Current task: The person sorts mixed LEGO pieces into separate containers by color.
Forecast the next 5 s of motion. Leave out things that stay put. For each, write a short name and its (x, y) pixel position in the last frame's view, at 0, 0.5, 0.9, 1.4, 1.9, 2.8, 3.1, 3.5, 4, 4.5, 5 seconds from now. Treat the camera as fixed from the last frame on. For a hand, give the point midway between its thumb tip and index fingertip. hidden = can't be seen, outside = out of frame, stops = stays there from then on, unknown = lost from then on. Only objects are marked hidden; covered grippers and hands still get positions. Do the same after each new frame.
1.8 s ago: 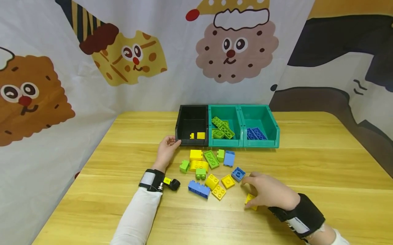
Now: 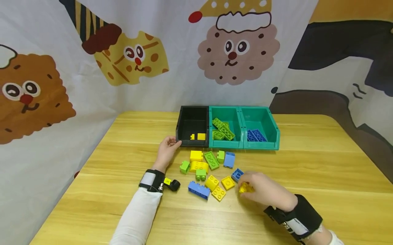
flat yellow square LEGO plate: (246, 189) (220, 153) (201, 140) (200, 135) stops
right hand: (241, 193) (216, 159) (199, 145) (197, 138) (200, 136) (190, 146) (194, 145) (213, 147) (235, 161) (241, 172) (236, 178)

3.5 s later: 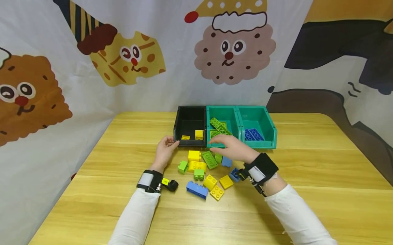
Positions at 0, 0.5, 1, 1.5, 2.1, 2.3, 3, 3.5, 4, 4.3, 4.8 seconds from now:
blue square LEGO brick: (235, 175) (235, 175) (235, 175) (235, 175) (236, 175) (236, 175) (239, 172) (243, 163) (251, 146) (254, 135) (253, 126)
right hand: (211, 147) (232, 160) (238, 171) (233, 178) (235, 179) (235, 179) (237, 175) (241, 164) (249, 147) (252, 135) (252, 126)

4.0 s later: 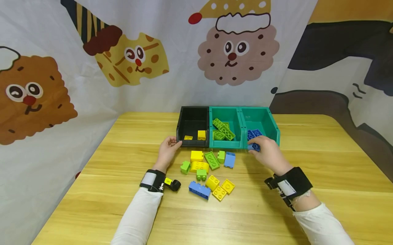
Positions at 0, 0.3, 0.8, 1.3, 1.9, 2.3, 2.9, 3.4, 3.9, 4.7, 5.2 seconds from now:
blue square LEGO brick: (254, 146) (257, 136) (256, 127) (253, 129) stops
right hand: (252, 148) (255, 136) (254, 127) (253, 128) (254, 127) (248, 142) (240, 155) (228, 160) (227, 163) (232, 164) (235, 162)

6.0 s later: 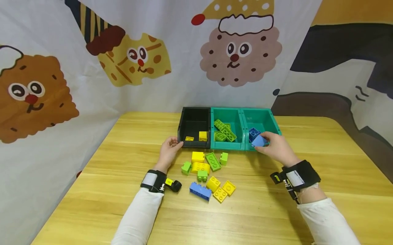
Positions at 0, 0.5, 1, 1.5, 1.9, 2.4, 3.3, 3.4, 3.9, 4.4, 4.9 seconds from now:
light blue LEGO brick: (259, 142) (260, 135) (258, 130) stops
flat yellow square LEGO plate: (229, 188) (229, 188) (229, 188) (229, 188) (229, 188) (229, 188) (229, 188) (229, 188) (229, 187) (230, 187) (230, 171)
right hand: (261, 142) (262, 135) (262, 130) (261, 127) (261, 126) (260, 142) (230, 181) (229, 184) (229, 191) (231, 191) (230, 173)

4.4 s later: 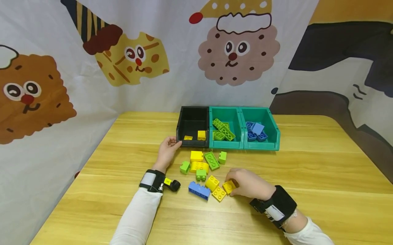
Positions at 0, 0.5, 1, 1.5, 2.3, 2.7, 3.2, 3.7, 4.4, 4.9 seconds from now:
flat yellow square LEGO plate: (229, 186) (229, 170) (211, 141) (200, 133) (198, 136) stops
right hand: (230, 190) (229, 172) (211, 142) (200, 132) (197, 145) (200, 146) (252, 135) (312, 137) (278, 143) (279, 144)

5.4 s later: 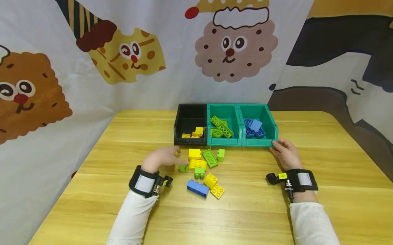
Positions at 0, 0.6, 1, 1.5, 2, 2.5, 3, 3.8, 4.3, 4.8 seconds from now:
small lime green LEGO brick: (183, 167) (183, 165) (181, 164) (182, 150) (194, 134) (210, 125) hidden hidden hidden (223, 136)
left hand: (187, 157) (186, 165) (183, 164) (184, 149) (195, 133) (214, 124) (229, 135) (226, 131) (230, 135) (228, 140)

